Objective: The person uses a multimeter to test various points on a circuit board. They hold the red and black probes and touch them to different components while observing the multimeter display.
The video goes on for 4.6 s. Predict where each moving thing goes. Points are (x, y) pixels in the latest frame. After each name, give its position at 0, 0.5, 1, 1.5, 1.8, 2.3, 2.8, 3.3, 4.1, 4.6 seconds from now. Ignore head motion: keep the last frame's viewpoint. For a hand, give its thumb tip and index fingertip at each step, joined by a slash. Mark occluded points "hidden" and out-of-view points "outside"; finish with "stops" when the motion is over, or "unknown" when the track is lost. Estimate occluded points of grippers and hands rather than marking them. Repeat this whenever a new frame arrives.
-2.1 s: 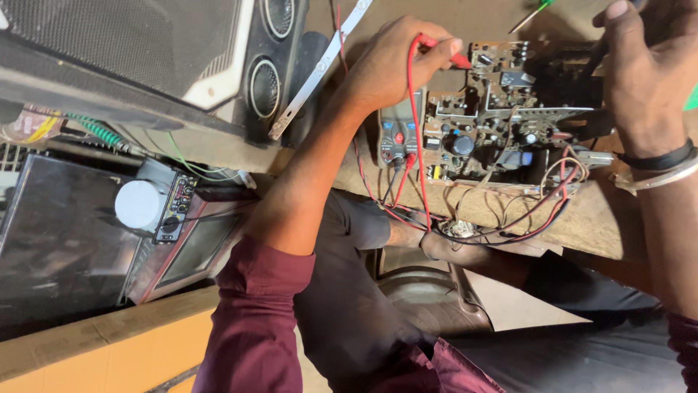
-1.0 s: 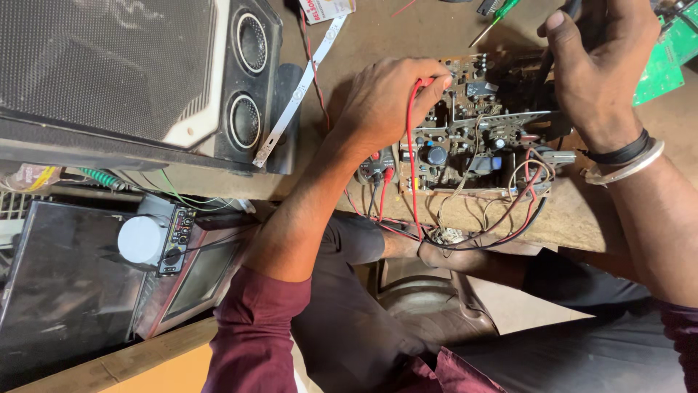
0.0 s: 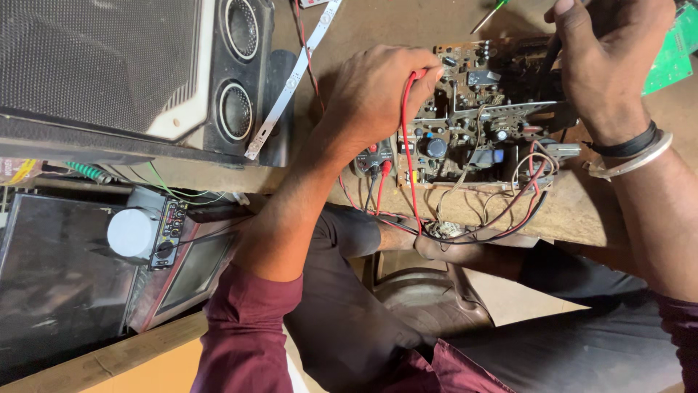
red multimeter probe: (425, 73) (422, 75) (418, 75) (418, 73) (416, 73) (413, 72) (410, 72) (409, 73) (418, 69) (419, 73)
right hand: (571, 13)/(575, 10) (572, 17)/(571, 14) (566, 17)/(561, 13) (566, 15)/(561, 12) (562, 5)/(555, 16) (565, 8)/(553, 21) (569, 12)/(560, 22) (567, 15)/(564, 20) (564, 6)/(554, 17) (567, 22)/(572, 20)

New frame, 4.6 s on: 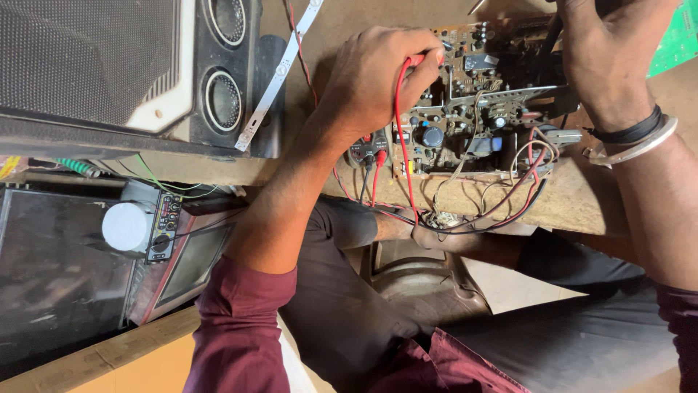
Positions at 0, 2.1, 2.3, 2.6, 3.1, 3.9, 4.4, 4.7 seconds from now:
red multimeter probe: (421, 58) hidden hidden (378, 40) (387, 41) (407, 52) (406, 50) (407, 41)
left hand: (439, 57)/(439, 51) (401, 18)/(383, 23) unknown
right hand: (578, 6)/(583, 3) (583, 4)/(574, 21) (572, 5)/(561, 17) outside/(561, 19) outside (575, 1)/outside (575, 4)/outside (578, 0)/outside

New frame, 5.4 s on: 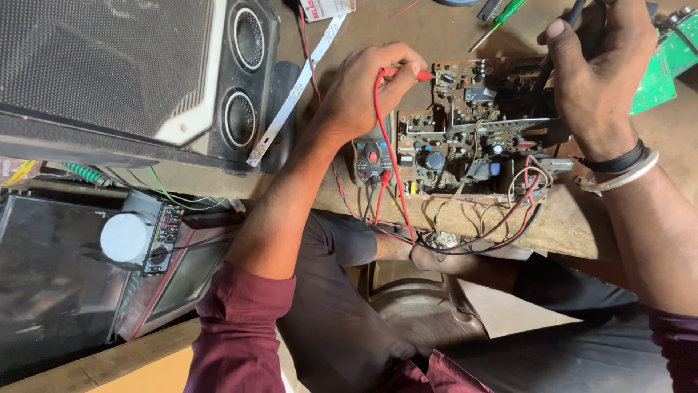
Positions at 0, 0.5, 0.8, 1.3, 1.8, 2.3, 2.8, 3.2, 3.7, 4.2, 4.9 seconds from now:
red multimeter probe: (410, 73) (412, 75) (410, 77) (410, 76) (412, 72) (414, 64) (413, 68) (419, 58) (405, 72) (437, 105) (455, 143)
left hand: (415, 70)/(417, 73) (419, 70)/(418, 72) (421, 68)/(419, 73) (415, 70)/(418, 70) (414, 68)/(419, 66) (422, 67)/(421, 66) (429, 66)/(426, 54) (427, 62)/(430, 43) (409, 77)/(410, 58) (441, 125)/(437, 96) (443, 179)/(455, 151)
right hand: (565, 33)/(574, 7) (563, 30)/(577, 15) (569, 37)/(578, 29) (568, 37)/(577, 36) (564, 34)/(577, 16) (574, 38)/(585, 20) (565, 34)/(578, 27) (567, 29)/(571, 37) (570, 35)/(567, 48) (575, 38)/(572, 54) (576, 40)/(577, 54)

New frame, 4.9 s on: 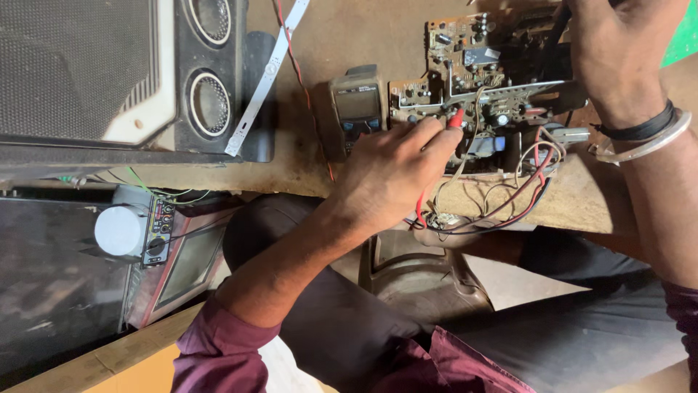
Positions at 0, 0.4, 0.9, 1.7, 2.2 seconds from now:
red multimeter probe: (453, 123) (451, 124) (451, 126) (467, 130) (462, 123)
left hand: (441, 163)/(453, 132) (439, 166)/(446, 140) (437, 165)/(443, 145) (456, 160)/(460, 140) (454, 156)/(458, 132)

